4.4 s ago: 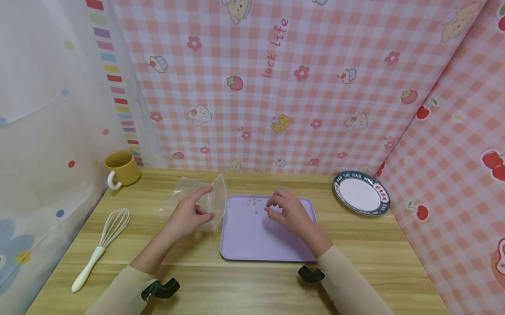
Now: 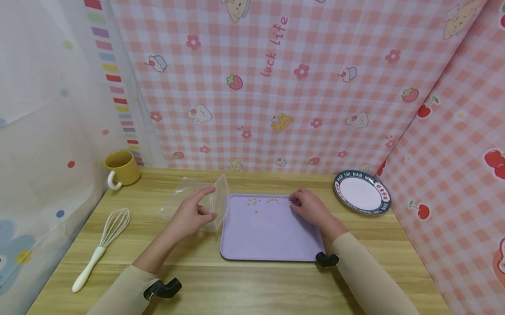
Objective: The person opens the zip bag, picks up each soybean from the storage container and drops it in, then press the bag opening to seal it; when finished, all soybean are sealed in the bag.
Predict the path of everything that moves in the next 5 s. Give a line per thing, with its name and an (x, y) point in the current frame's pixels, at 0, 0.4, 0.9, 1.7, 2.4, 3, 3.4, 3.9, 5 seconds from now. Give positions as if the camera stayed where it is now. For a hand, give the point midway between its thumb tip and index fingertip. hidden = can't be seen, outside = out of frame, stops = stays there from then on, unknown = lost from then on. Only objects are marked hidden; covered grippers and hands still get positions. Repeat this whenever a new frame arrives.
soybean: (290, 201) (290, 201) (289, 203) (255, 201) (222, 197) (219, 194) hidden hidden hidden
right hand: (287, 201) (287, 201) (286, 202) (254, 199) (224, 197) (220, 194) (221, 194) (242, 196) (254, 210)

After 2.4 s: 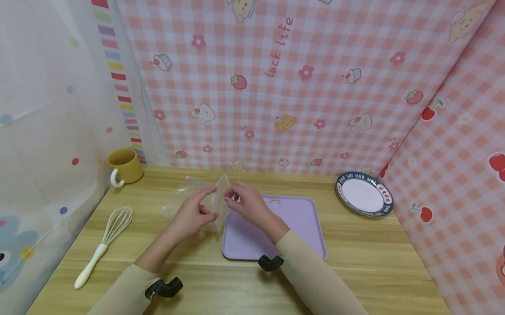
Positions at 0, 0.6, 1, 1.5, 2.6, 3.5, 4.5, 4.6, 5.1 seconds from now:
soybean: (258, 212) (258, 212) (258, 212) (258, 212) (258, 212) (258, 212) (232, 199) (230, 197) (226, 189)
right hand: (226, 196) (222, 194) (223, 193) (245, 196) (256, 210) (257, 212) (233, 197) (231, 196) (226, 187)

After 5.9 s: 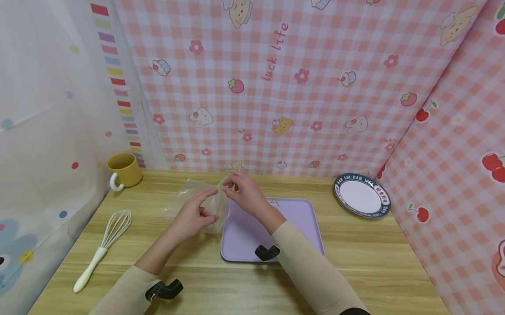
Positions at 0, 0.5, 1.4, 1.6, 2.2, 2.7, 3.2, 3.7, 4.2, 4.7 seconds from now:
soybean: (278, 205) (278, 205) (278, 205) (278, 205) (278, 204) (278, 205) (265, 205) (242, 201) (225, 194) (223, 191)
right hand: (224, 187) (235, 191) (274, 203) (276, 204) (275, 204) (275, 204) (264, 204) (242, 199) (227, 193) (225, 191)

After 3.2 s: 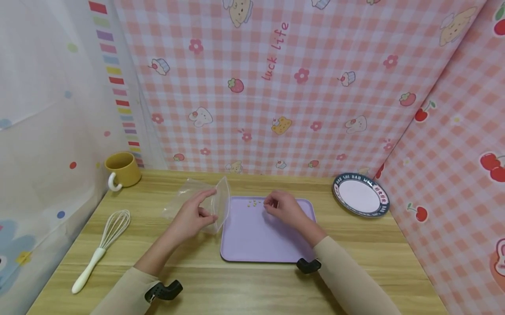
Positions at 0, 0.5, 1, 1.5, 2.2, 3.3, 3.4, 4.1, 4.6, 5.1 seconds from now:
soybean: (265, 205) (242, 201) (225, 194) (223, 191) hidden hidden hidden hidden hidden hidden
right hand: (264, 204) (242, 199) (227, 193) (224, 191) (231, 191) (272, 199) (273, 200) stops

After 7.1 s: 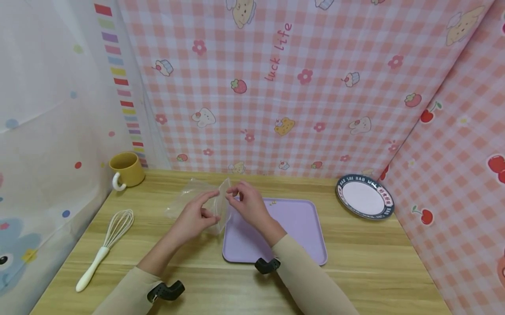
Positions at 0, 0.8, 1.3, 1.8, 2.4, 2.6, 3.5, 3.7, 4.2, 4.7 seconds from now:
soybean: (271, 205) (271, 205) (271, 205) (271, 205) (271, 205) (271, 205) (270, 205) (270, 206) (261, 202) (241, 194)
right hand: (228, 193) (237, 195) (255, 201) (267, 205) (269, 202) (268, 203) (268, 204) (268, 204) (259, 200) (241, 192)

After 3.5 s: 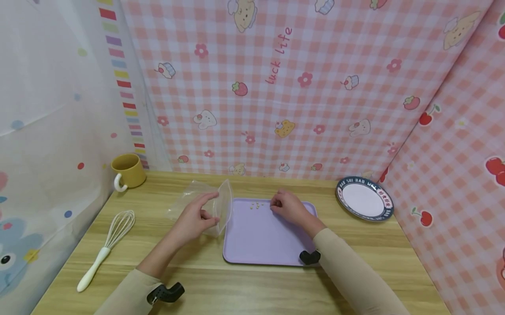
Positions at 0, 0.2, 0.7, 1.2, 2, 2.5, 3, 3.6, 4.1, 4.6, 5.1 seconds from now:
soybean: (271, 207) (270, 207) (261, 203) (242, 195) (226, 191) hidden hidden hidden hidden hidden hidden
right hand: (269, 205) (268, 206) (259, 201) (242, 193) (227, 191) (229, 190) (246, 192) (271, 199) (273, 202) stops

